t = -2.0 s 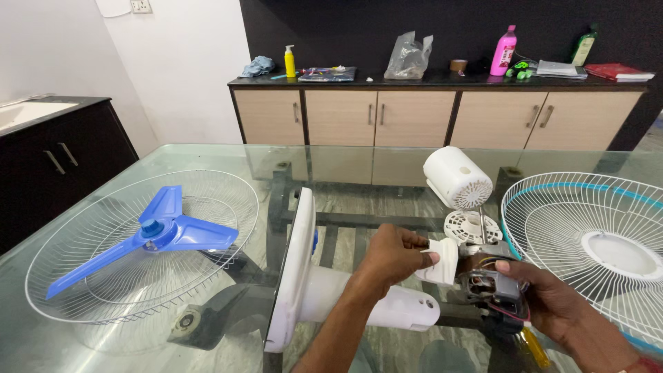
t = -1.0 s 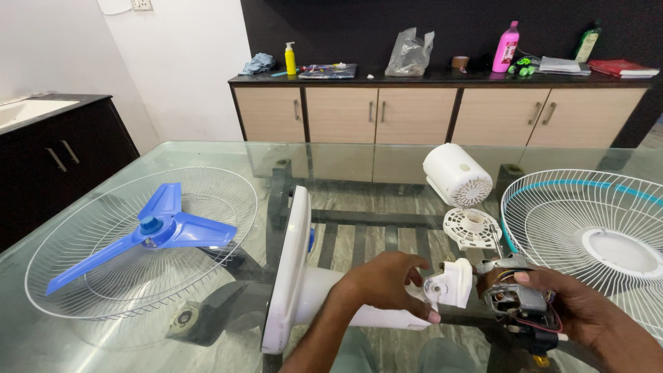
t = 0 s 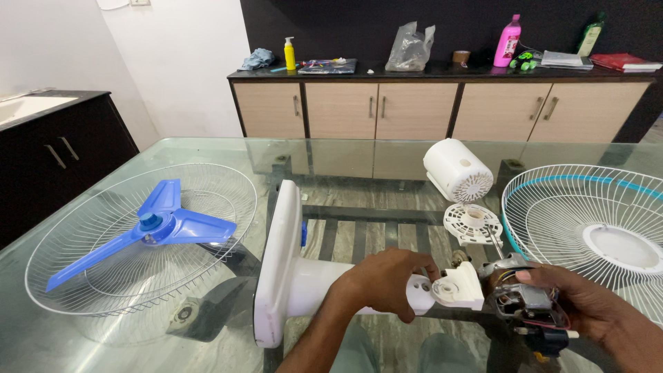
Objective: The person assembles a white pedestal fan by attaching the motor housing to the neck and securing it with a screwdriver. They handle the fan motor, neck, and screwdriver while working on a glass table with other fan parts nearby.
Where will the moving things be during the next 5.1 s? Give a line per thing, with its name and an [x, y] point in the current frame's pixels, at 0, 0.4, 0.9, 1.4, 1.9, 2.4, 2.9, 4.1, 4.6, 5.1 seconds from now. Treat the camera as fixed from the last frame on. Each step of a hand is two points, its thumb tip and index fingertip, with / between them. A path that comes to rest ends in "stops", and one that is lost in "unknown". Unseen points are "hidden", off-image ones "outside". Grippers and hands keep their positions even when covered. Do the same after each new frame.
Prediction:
metal fan motor with white bracket: [523, 301] [526, 302] [521, 304] [513, 305] [495, 302] [493, 302] [496, 303] [503, 297] [489, 298] [490, 298]
white fan base with neck: [311, 283] [305, 280] [303, 278] [304, 278] [300, 280] [298, 279] [299, 280] [304, 280] [308, 281] [309, 280]
left hand: [407, 325]/[431, 282] [401, 321]/[431, 278] [397, 320]/[430, 280] [398, 319]/[431, 287] [397, 315]/[426, 281] [397, 316]/[426, 278] [396, 314]/[427, 280] [397, 313]/[420, 272] [398, 317]/[416, 279] [376, 320]/[376, 293]
right hand: [523, 274]/[514, 283] [526, 272]/[513, 283] [521, 277]/[508, 284] [515, 278]/[508, 285] [489, 289]/[484, 278] [484, 292]/[484, 278] [482, 286]/[497, 285] [481, 285]/[497, 239] [451, 331]/[439, 269] [446, 320]/[439, 274]

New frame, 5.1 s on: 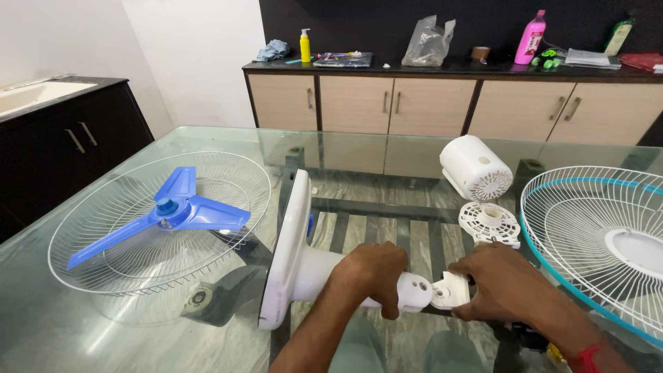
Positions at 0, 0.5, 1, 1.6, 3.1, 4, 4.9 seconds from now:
white fan base with neck: [317, 271] [310, 269] [314, 267] [319, 271] [315, 272] [314, 275] [324, 252]
left hand: [383, 315]/[384, 288] [387, 302]/[390, 271] [390, 306]/[398, 274] [398, 313]/[410, 275] [399, 320]/[409, 291] [394, 324]/[402, 290] [406, 299]/[416, 269]
right hand: [456, 318]/[450, 272] [464, 319]/[455, 268] [461, 315]/[453, 265] [450, 320]/[441, 270] [439, 323]/[425, 241] [446, 321]/[436, 262] [444, 319]/[439, 269]

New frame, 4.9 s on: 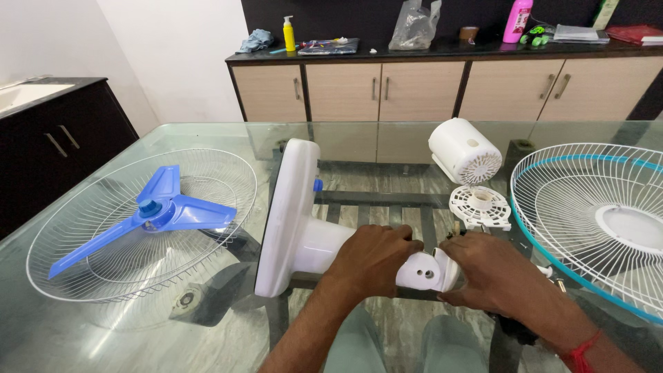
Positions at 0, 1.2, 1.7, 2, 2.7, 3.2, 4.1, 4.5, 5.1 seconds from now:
small metal screw: [560, 285] [560, 285] [560, 285] [550, 279] [527, 266] [496, 270] [441, 277] [439, 283] [440, 288]
left hand: [403, 286]/[412, 256] [389, 292]/[414, 261] [389, 290]/[412, 260] [388, 293]/[416, 257] [390, 293]/[417, 261] [390, 299]/[419, 263] stops
right hand: [442, 305]/[436, 255] [490, 237]/[501, 218] [587, 284]/[582, 278] [550, 284]/[559, 275] [533, 284]/[547, 274] [451, 292]/[443, 281] [454, 291]/[446, 275] [444, 292]/[450, 269] [444, 294]/[450, 265]

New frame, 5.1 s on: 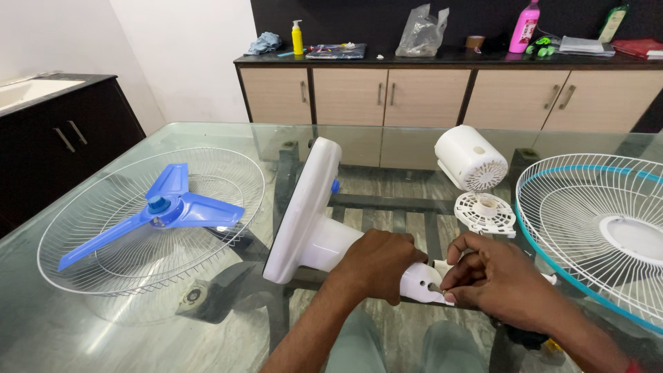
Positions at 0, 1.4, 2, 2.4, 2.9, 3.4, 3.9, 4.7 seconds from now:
metal fan motor with white bracket: [510, 300] [503, 296] [503, 292] [501, 290] [502, 292] stops
left hand: [389, 302]/[420, 270] [392, 291]/[418, 265] [413, 304]/[409, 262] [415, 293]/[411, 254] [418, 299]/[409, 259] stops
right hand: [442, 295]/[449, 267] [446, 314]/[446, 260] [447, 308]/[448, 259] [434, 304]/[454, 255] [438, 307]/[453, 254] [445, 277]/[444, 244] [451, 287]/[440, 270] [435, 282]/[425, 251]

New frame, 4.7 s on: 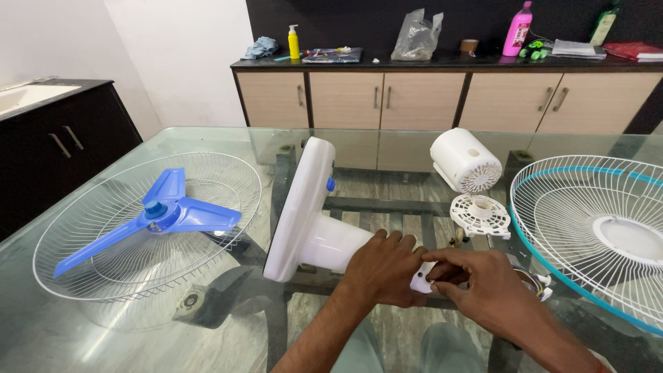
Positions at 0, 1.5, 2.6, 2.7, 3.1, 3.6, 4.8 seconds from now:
yellow-handled screwdriver: hidden [547, 341] [510, 256] [489, 268] [461, 286] [460, 291] [455, 287]
right hand: [433, 285]/[423, 254] [547, 324]/[568, 327] [518, 274]/[521, 256] [506, 288]/[495, 262] [473, 304]/[462, 286] [480, 313]/[475, 299] [469, 312]/[458, 284]

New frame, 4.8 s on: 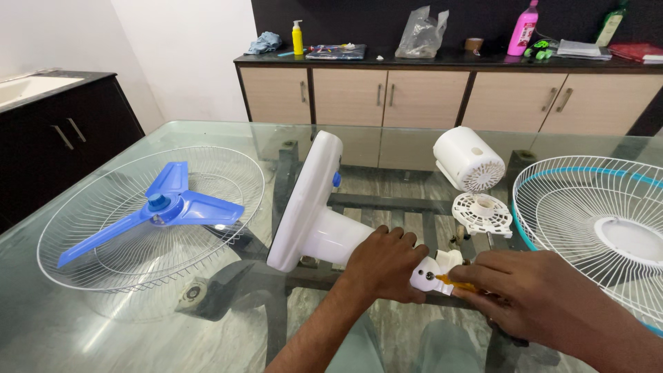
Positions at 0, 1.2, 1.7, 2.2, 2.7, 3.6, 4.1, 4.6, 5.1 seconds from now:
right hand: [469, 308]/[458, 280] [490, 316]/[464, 294] [467, 318]/[467, 297] [479, 311]/[463, 292] [465, 313]/[458, 289] [472, 317]/[466, 296] [480, 315]/[475, 296] [475, 314]/[465, 293] [478, 314]/[476, 298]

